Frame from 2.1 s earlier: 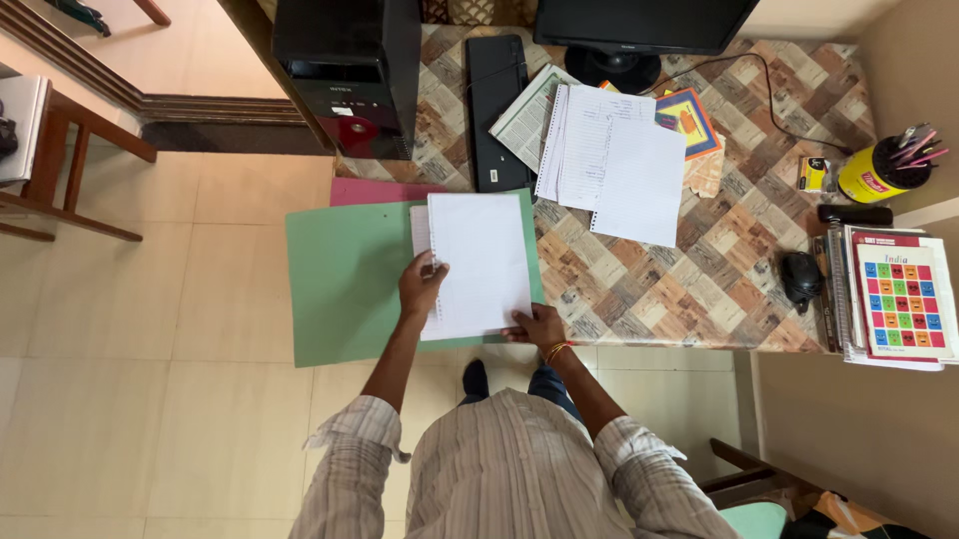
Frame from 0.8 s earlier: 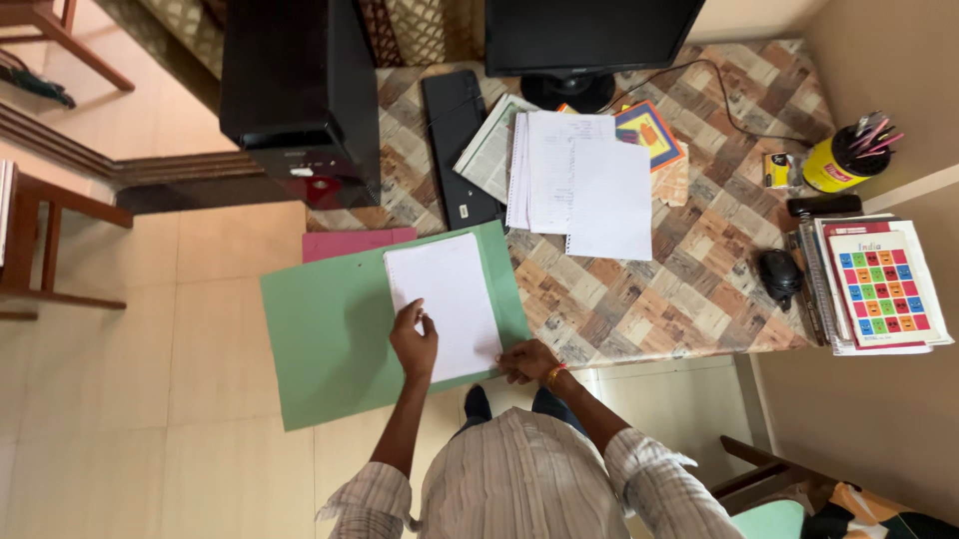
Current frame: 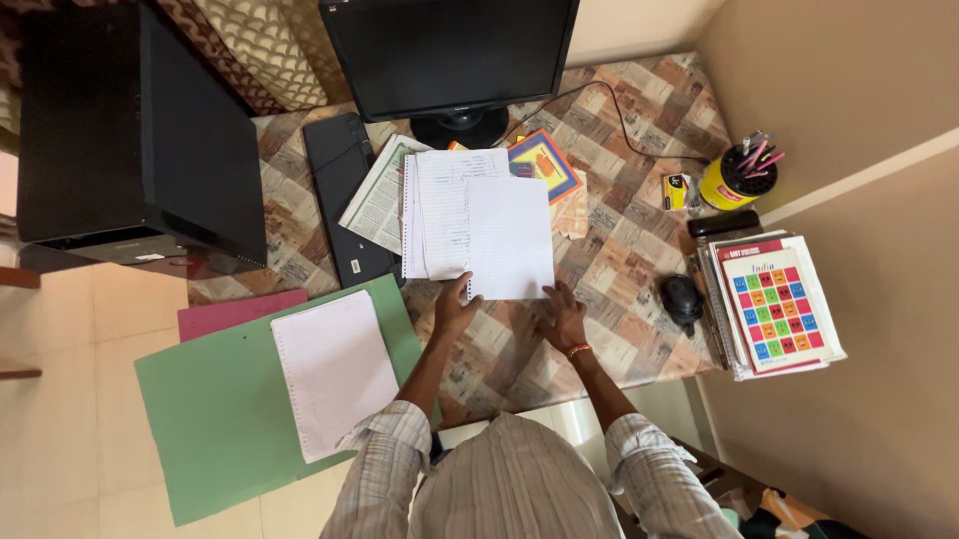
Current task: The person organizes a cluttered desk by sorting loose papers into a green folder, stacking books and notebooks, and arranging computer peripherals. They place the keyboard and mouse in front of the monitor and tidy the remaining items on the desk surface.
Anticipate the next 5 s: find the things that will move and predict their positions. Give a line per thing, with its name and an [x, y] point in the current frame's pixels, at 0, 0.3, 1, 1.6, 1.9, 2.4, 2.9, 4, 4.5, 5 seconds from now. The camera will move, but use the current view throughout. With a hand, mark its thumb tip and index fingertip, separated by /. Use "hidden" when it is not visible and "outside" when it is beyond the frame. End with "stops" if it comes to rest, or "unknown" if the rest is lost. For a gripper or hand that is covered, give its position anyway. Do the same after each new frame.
blank white sheet with torn spiral edge: [509, 238] [509, 237] [453, 346] [373, 423] [334, 414] [333, 397] [334, 382] [299, 378] stops
handwritten lined sheet: [448, 210] [448, 210] [448, 210] [448, 210] [448, 210] [448, 210] [448, 210] [448, 210] [461, 222] [463, 224]
left hand: [482, 295]/[470, 269] [486, 295]/[486, 286] [426, 385]/[390, 341] [354, 459]/[353, 438] [331, 468]/[339, 463] [322, 464]/[327, 468] [334, 446]/[335, 450] [414, 297]/[404, 285] [437, 287]/[426, 278] [426, 310]/[421, 299]
right hand: [537, 322]/[545, 284] [538, 326]/[540, 292] [519, 350]/[501, 344] [408, 375]/[407, 365] [374, 348]/[378, 348] [368, 326]/[372, 320] [362, 320]/[368, 315] [500, 252]/[509, 237] [499, 260]/[508, 252] [506, 257]/[516, 253]

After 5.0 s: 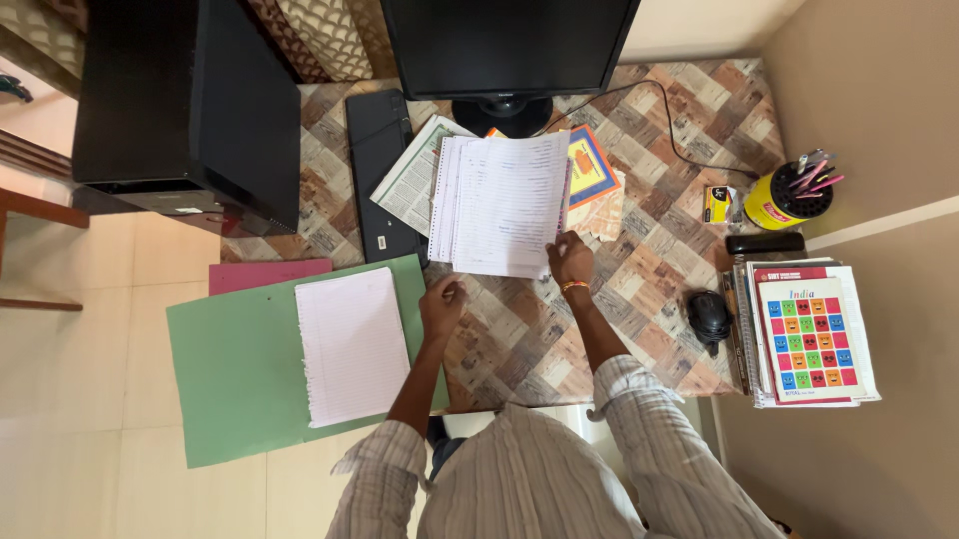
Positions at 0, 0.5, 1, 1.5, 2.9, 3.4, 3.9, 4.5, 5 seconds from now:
handwritten lined sheet: [509, 205] [488, 310] [398, 391] [383, 394] [357, 358] [354, 350] [351, 349] [330, 344] [330, 344]
left hand: [462, 286]/[458, 275] [449, 369]/[431, 333] [340, 424]/[347, 427] [339, 400]/[340, 389] [318, 399]/[307, 382] [300, 409]/[292, 393] [295, 402]/[289, 390] [424, 296]/[412, 269] [470, 279]/[456, 252]
right hand: [548, 245]/[559, 242] [546, 316]/[539, 318] [455, 411]/[458, 369] [425, 406]/[424, 398] [413, 402]/[410, 403] [402, 407]/[405, 404] [404, 397]/[403, 396] [525, 287]/[532, 275] [535, 246]/[548, 241]

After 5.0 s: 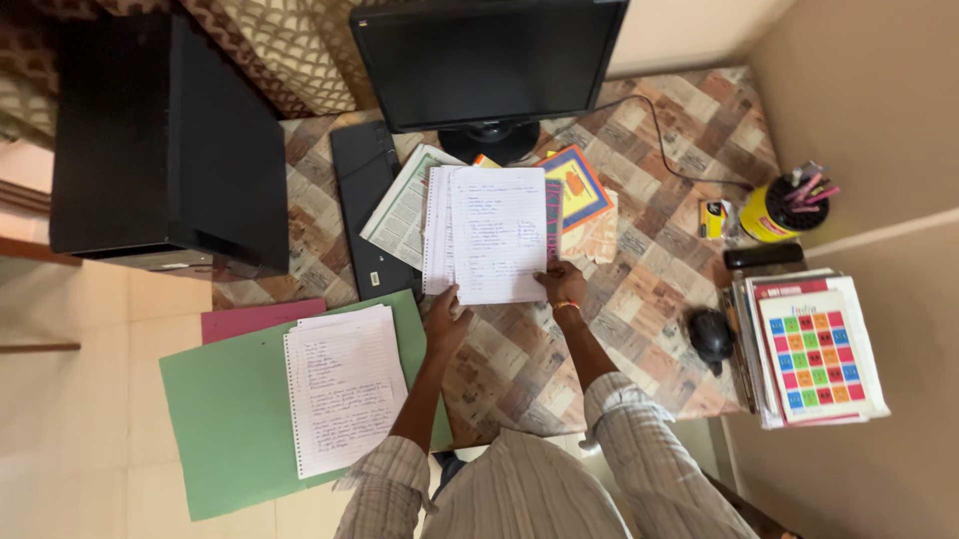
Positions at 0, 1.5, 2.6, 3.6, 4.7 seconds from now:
handwritten lined sheet: [501, 235] [370, 378] [347, 385] [330, 393] [330, 393]
left hand: [471, 309]/[455, 283] [339, 441]/[329, 426] [295, 450]/[286, 435] [387, 357]/[378, 338] [448, 315]/[449, 303]
right hand: [535, 272]/[547, 266] [420, 413]/[425, 407] [396, 419]/[400, 413] [506, 326]/[513, 316] [523, 281]/[534, 276]

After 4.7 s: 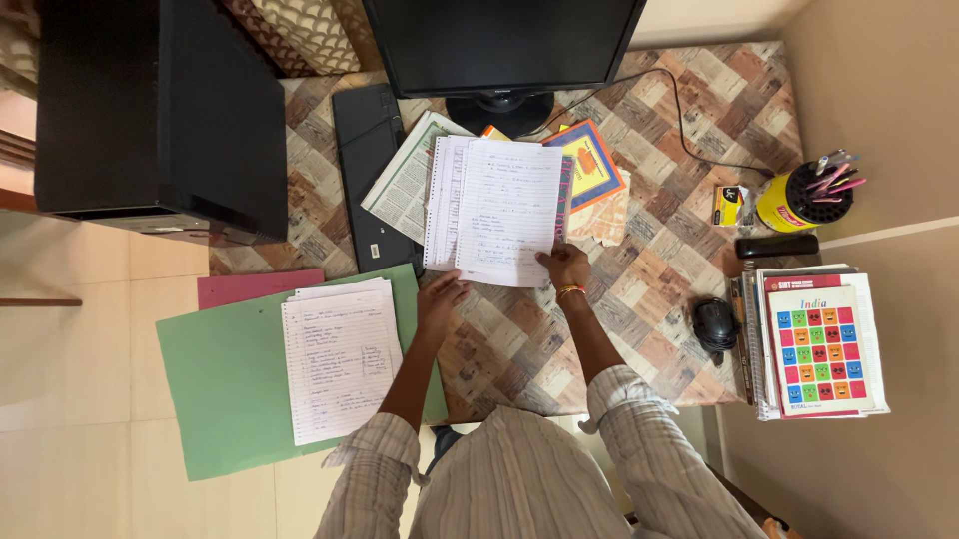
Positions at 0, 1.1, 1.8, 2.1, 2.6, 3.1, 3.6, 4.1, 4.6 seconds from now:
handwritten lined sheet: [508, 213] [515, 243] [370, 347] [351, 356] [352, 355] [326, 361] stops
printed sheet with round seal: hidden hidden [524, 229] [524, 229] [524, 229] [524, 229] [522, 224] [512, 250] [438, 321]
left hand: [458, 284]/[459, 272] [437, 325]/[437, 310] [334, 393]/[335, 385] [312, 403]/[309, 393] [298, 404]/[290, 399] [377, 328]/[366, 313] [475, 268]/[466, 266] [460, 296]/[464, 295] [381, 389]/[390, 385]
right hand: [537, 253]/[548, 249] [555, 296]/[561, 287] [422, 384]/[422, 378] [398, 389]/[400, 385] [406, 391]/[408, 380] [527, 312]/[537, 301] [539, 295]/[550, 274] [552, 300]/[553, 291] [485, 352]/[482, 336]

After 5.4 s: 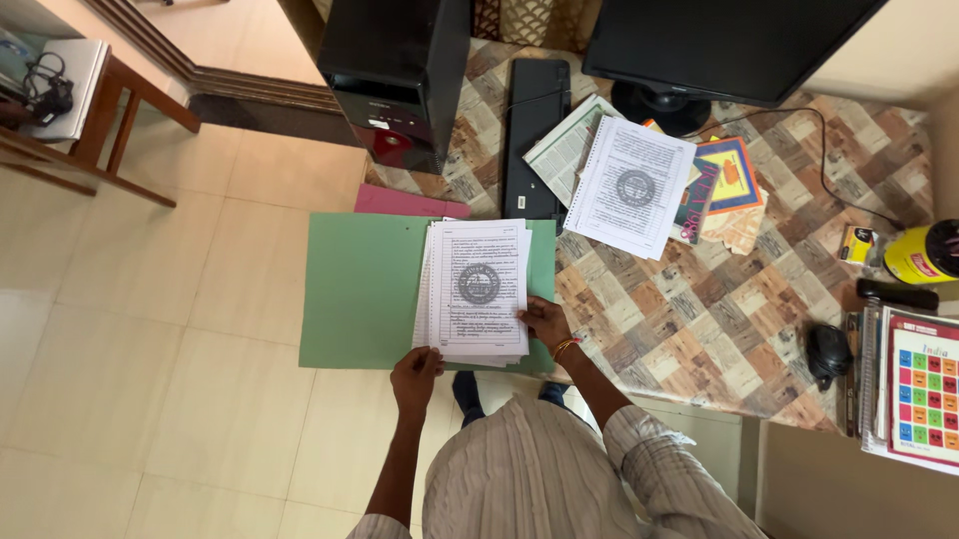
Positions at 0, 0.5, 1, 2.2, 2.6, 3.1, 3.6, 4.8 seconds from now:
printed sheet with round seal: [635, 187] [635, 187] [635, 187] [620, 268] [541, 295] [497, 292] [495, 294] [494, 306]
left hand: [433, 350]/[436, 350] [427, 330]/[422, 331] [558, 258]/[549, 242] [552, 314]/[566, 303] [453, 324]/[452, 303] [461, 361]/[446, 346] [475, 364]/[475, 365] [480, 374]/[478, 388]
right hand: [518, 313]/[515, 302] [562, 303]/[562, 290] [645, 267]/[654, 257] [663, 293]/[664, 272] [585, 285]/[582, 278] [538, 270]/[538, 266] [531, 292]/[538, 268] [536, 299]/[541, 293]

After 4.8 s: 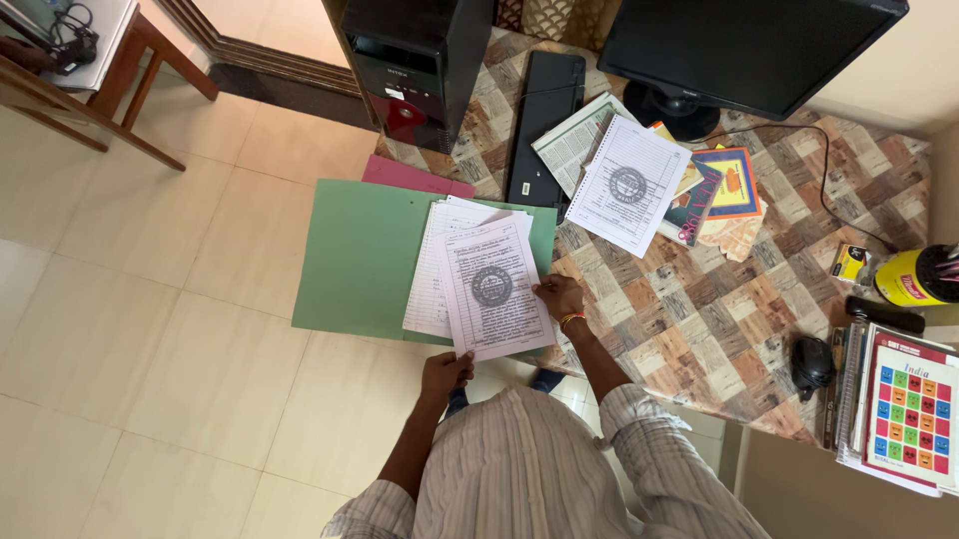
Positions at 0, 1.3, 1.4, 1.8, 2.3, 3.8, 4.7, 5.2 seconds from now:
printed sheet with round seal: [491, 286] [464, 274] [464, 274] [464, 274] [464, 274] hidden hidden hidden
printed sheet with round seal: [628, 186] [628, 186] [619, 185] [619, 192] [598, 254] [466, 286] [475, 278] [475, 276]
left hand: [472, 353]/[469, 366] [543, 246]/[538, 228] [565, 234]/[562, 212] [576, 219]/[582, 214] [533, 292]/[544, 278] [426, 319]/[416, 294] [442, 314]/[433, 284] [438, 312]/[430, 282]
right hand: [534, 286]/[539, 281] [619, 262]/[636, 246] [619, 261]/[636, 243] [630, 261]/[634, 244] [645, 303]/[645, 278] [503, 323]/[514, 323] [510, 313]/[523, 305] [516, 307]/[525, 296]

